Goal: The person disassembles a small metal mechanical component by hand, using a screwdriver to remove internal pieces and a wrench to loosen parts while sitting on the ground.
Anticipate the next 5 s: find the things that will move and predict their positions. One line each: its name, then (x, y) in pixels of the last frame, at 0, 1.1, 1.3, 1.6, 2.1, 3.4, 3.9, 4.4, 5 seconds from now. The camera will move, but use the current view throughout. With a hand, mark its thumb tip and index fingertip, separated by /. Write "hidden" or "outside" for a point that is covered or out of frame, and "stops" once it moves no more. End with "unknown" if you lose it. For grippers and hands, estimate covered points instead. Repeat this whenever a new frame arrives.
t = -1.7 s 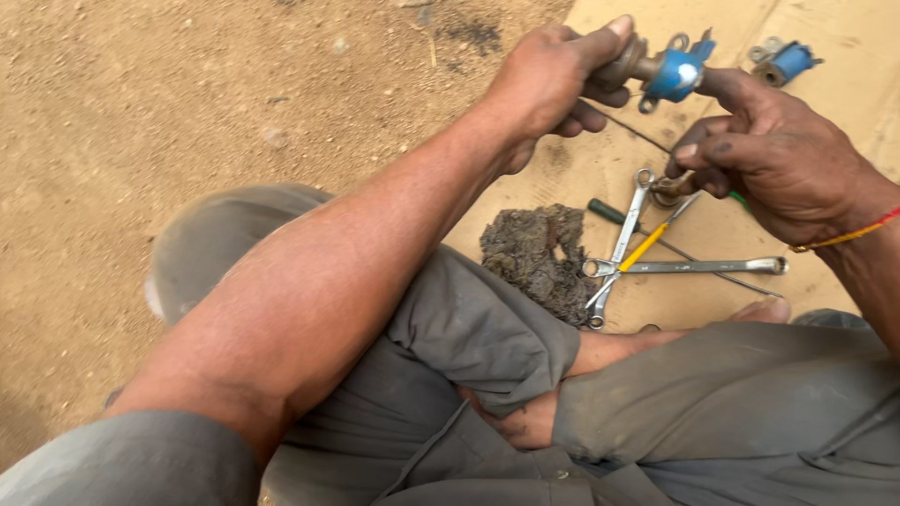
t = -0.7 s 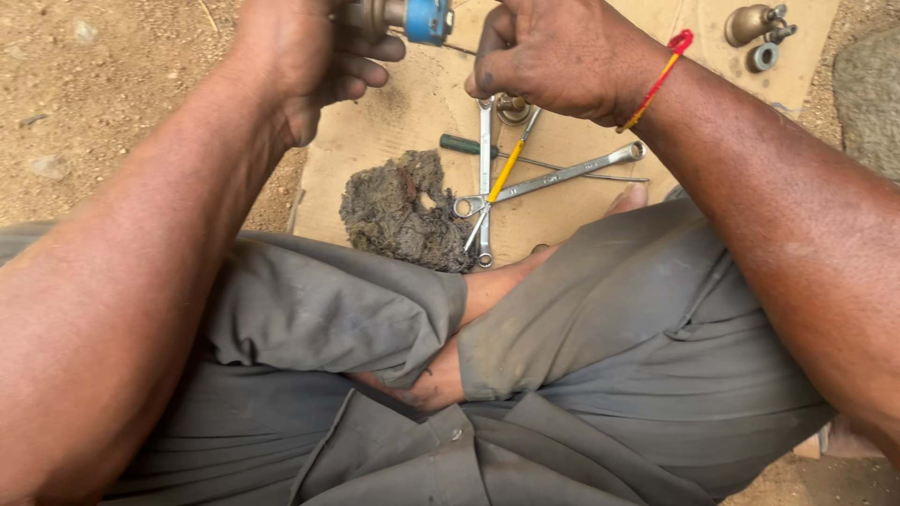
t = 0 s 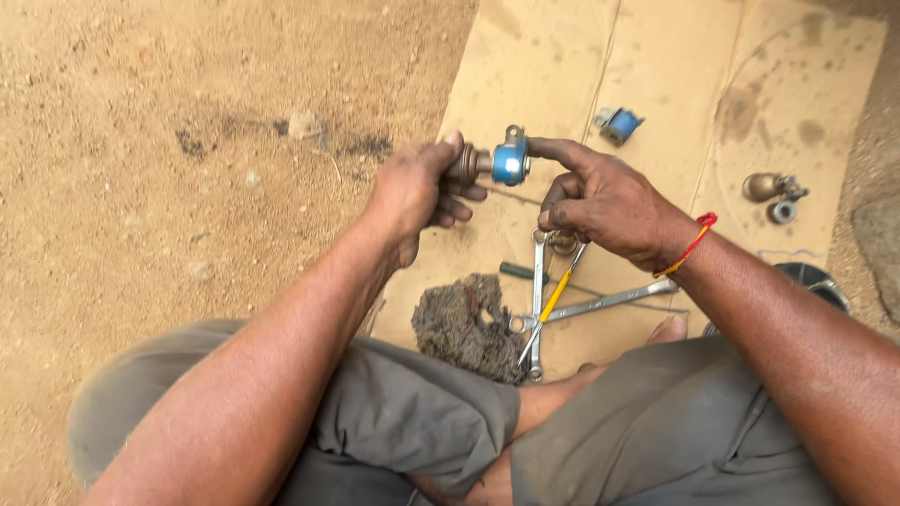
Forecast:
brass valve with blue solenoid coil: (484, 162) (492, 160) (488, 151) (485, 156) (481, 182) (519, 206) stops
brass cap with stem: (562, 242) (562, 242) (562, 242) (562, 242) (562, 242) (473, 169) (467, 163) (471, 193) (494, 237)
brass bowl housing: (762, 187) (762, 187) (762, 187) (762, 187) (762, 187) (762, 187) (760, 199) (673, 144) (557, 179)
threaded metal bolt: hidden hidden hidden hidden hidden hidden hidden (664, 151) (547, 192)
left hand: (453, 136)/(474, 165) (457, 138)/(473, 168) (453, 134)/(475, 163) (452, 138)/(473, 166) (468, 180)/(454, 188) (481, 172)/(484, 165) (481, 154)/(479, 158) (455, 168)/(475, 177) (512, 196)/(533, 206)
right hand: (546, 224)/(523, 150) (552, 212)/(514, 160) (550, 229)/(520, 183) (555, 215)/(511, 171) (571, 231)/(575, 206) (744, 159)/(752, 152) (748, 189)/(761, 169) (668, 179)/(649, 121) (542, 214)/(536, 162)

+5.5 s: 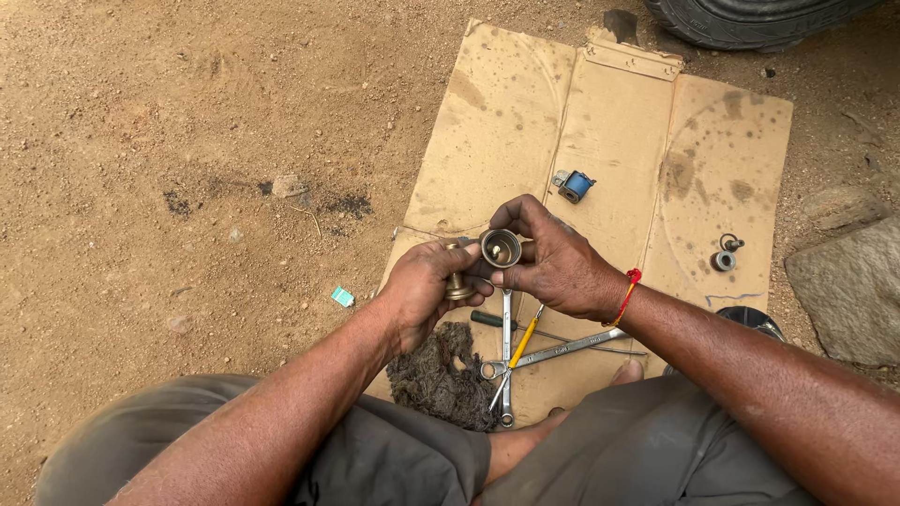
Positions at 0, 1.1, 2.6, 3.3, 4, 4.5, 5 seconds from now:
brass cap with stem: (457, 281) (436, 262) (425, 235) (426, 234) (445, 255) (445, 252) (445, 245)
brass bowl housing: (501, 249) (492, 231) (484, 231) (518, 222) (564, 232) (603, 240) (603, 240)
threaded metal bolt: (498, 252) hidden (464, 232) (483, 227) (489, 209) stops
left hand: (470, 245)/(487, 257) (460, 237)/(469, 233) (460, 216)/(457, 242) (466, 228)/(468, 226) (469, 219)/(474, 218) (473, 213)/(475, 218) (476, 219)/(479, 224)
right hand: (491, 275)/(495, 225) (493, 259)/(493, 199) (489, 251)/(500, 227) (522, 252)/(525, 212) (516, 247)/(523, 218) (481, 232)/(494, 215) (484, 227)/(501, 226)

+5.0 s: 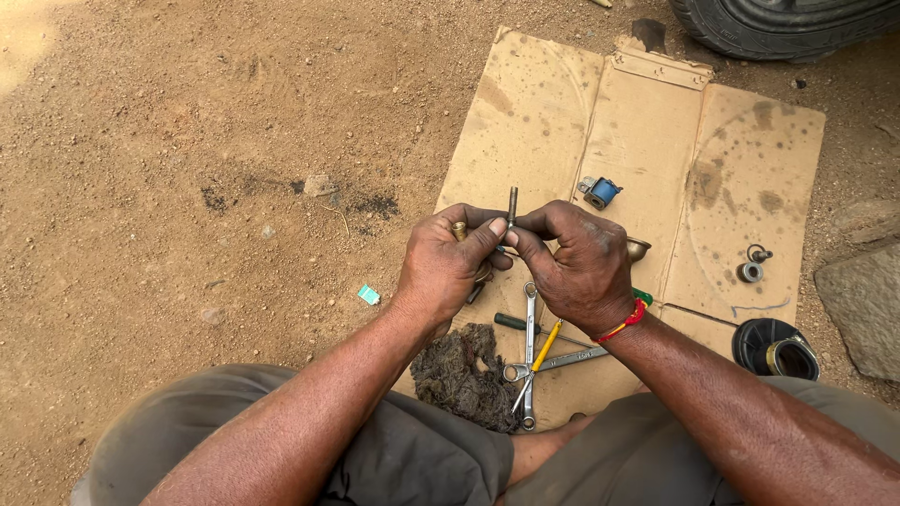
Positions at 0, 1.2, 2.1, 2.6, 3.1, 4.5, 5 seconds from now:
brass cap with stem: (468, 249) (459, 230) (455, 230) (456, 238) (453, 238) (460, 252) (461, 253)
threaded metal bolt: (512, 211) (512, 204) (508, 206) (495, 213) (494, 228) stops
left hand: (502, 225)/(504, 229) (509, 232)/(501, 217) (506, 232)/(501, 221) (486, 211)/(491, 196) (496, 213)/(499, 211) (490, 224)/(495, 229) (486, 236)/(493, 225)
right hand: (511, 232)/(528, 232) (512, 225)/(519, 211) (512, 225)/(519, 216) (511, 230)/(520, 206) (501, 231)/(496, 229) (499, 249)/(512, 238) (503, 245)/(519, 235)

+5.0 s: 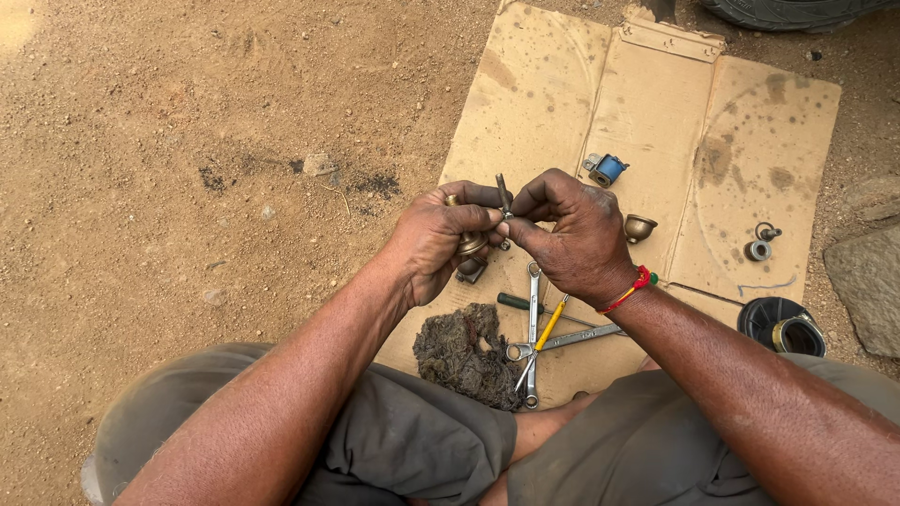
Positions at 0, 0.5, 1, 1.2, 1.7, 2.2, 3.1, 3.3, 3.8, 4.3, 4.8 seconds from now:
brass cap with stem: (465, 232) (465, 220) (470, 229) (471, 229) (467, 225) (461, 220) (448, 192) (455, 196) (462, 206) (452, 202) (462, 223)
threaded metal bolt: (503, 200) (518, 181) (516, 188) (514, 188) (516, 190) (510, 189) (505, 193) (502, 189) (486, 207) (495, 216) (500, 216)
left hand: (492, 213)/(498, 203) (504, 206)/(507, 195) (512, 211)/(507, 201) (512, 212)/(506, 204) (510, 212)/(501, 198) (509, 212)/(499, 204) (500, 187)/(495, 178) (506, 201)/(503, 177) (493, 213)/(492, 206) (489, 214)/(486, 211) (487, 200)/(486, 192)
right hand: (509, 223)/(525, 212) (514, 204)/(529, 192) (513, 208)/(529, 198) (516, 208)/(531, 198) (511, 209)/(525, 201) (504, 216)/(520, 203) (517, 213)/(526, 184) (517, 213)/(524, 183) (511, 217)/(516, 210) (506, 226)/(507, 220) (497, 232)/(508, 220)

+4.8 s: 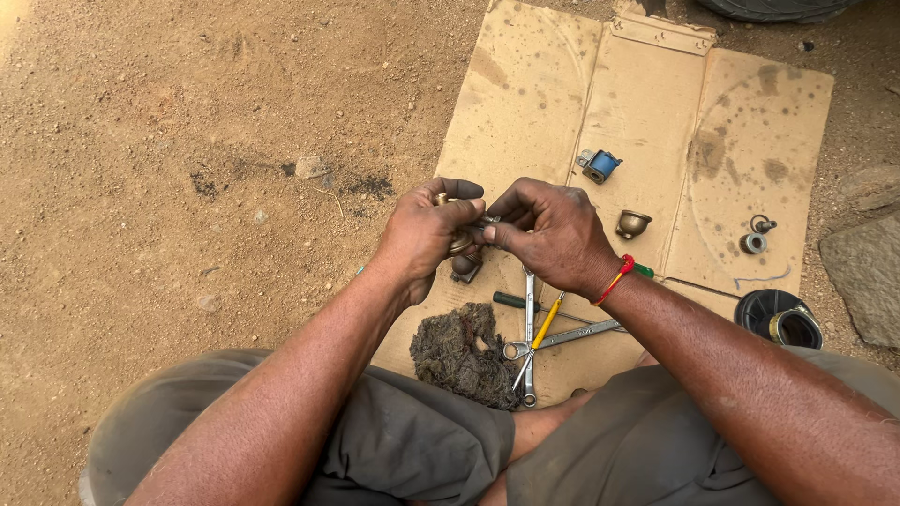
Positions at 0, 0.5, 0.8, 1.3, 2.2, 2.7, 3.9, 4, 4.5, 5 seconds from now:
brass cap with stem: (453, 228) (443, 233) (439, 212) (451, 256) (446, 238) (428, 226) (428, 224) stops
brass bowl housing: (633, 224) (633, 224) (624, 232) (544, 196) (459, 201) (436, 188) (436, 184) (437, 182) (456, 185) (462, 187)
threaded metal bolt: (489, 221) (708, 158) (660, 163) (576, 171) (506, 205) (470, 203) (451, 214) (452, 213) (463, 207) (462, 211)
left hand: (476, 205)/(476, 197) (465, 204)/(467, 204) (467, 204)/(465, 204) (473, 196)/(481, 219) (441, 168)/(469, 202) (415, 161)/(446, 189) (419, 160)/(445, 189) (420, 160)/(444, 190) (440, 161)/(450, 192) (444, 161)/(455, 182)
right hand: (487, 236)/(498, 224) (723, 122)/(710, 126) (609, 226)/(659, 216) (527, 181)/(557, 162) (505, 189)/(504, 184) (485, 210)/(480, 200) (463, 242)/(471, 229) (463, 239)/(471, 227) (464, 223)/(479, 188) (459, 229)/(465, 162)

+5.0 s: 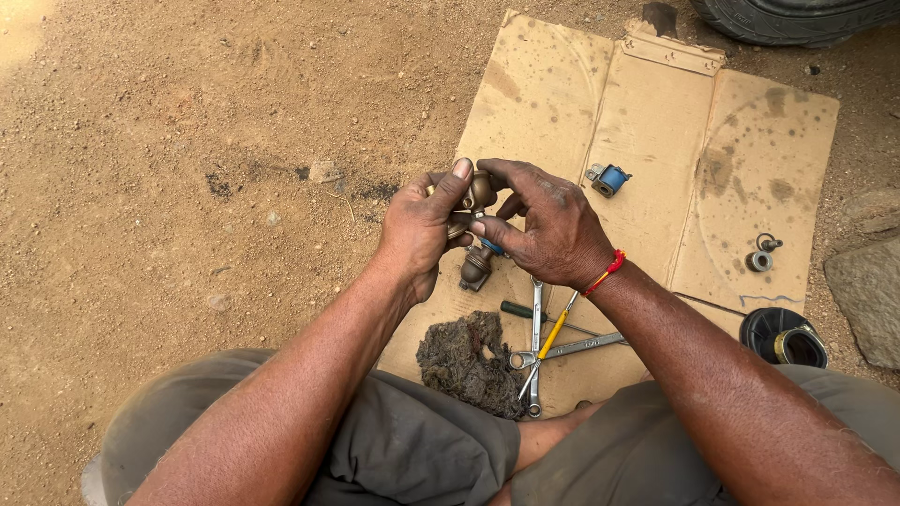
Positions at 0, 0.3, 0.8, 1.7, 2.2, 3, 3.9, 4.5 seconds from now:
brass cap with stem: (449, 222) (450, 220) (462, 240) (456, 233) (449, 238) (450, 248) (477, 254) (480, 255)
brass bowl housing: (481, 188) (480, 186) (498, 182) (495, 180) (488, 186) (496, 207) (532, 223) (534, 229)
threaded metal bolt: (478, 212) (480, 210) (500, 175) (495, 181) (488, 186) (496, 211) hidden hidden
small cylindrical filter: (758, 260) (758, 260) (758, 260) (758, 260) (758, 260) (718, 224) (531, 195) (535, 207)
left hand: (461, 161)/(471, 183) (461, 161)/(470, 183) (482, 174)/(501, 201) (478, 179)/(488, 186) (471, 183)/(480, 193) (478, 196)/(486, 218) (519, 213)/(524, 224) (521, 221)/(526, 222)
right hand: (474, 230)/(482, 163) (469, 233)/(482, 164) (496, 205)/(516, 167) (502, 215)/(498, 151) (680, 216)/(691, 212) (715, 238)/(710, 215) (557, 240)/(555, 194) (538, 251)/(537, 202)

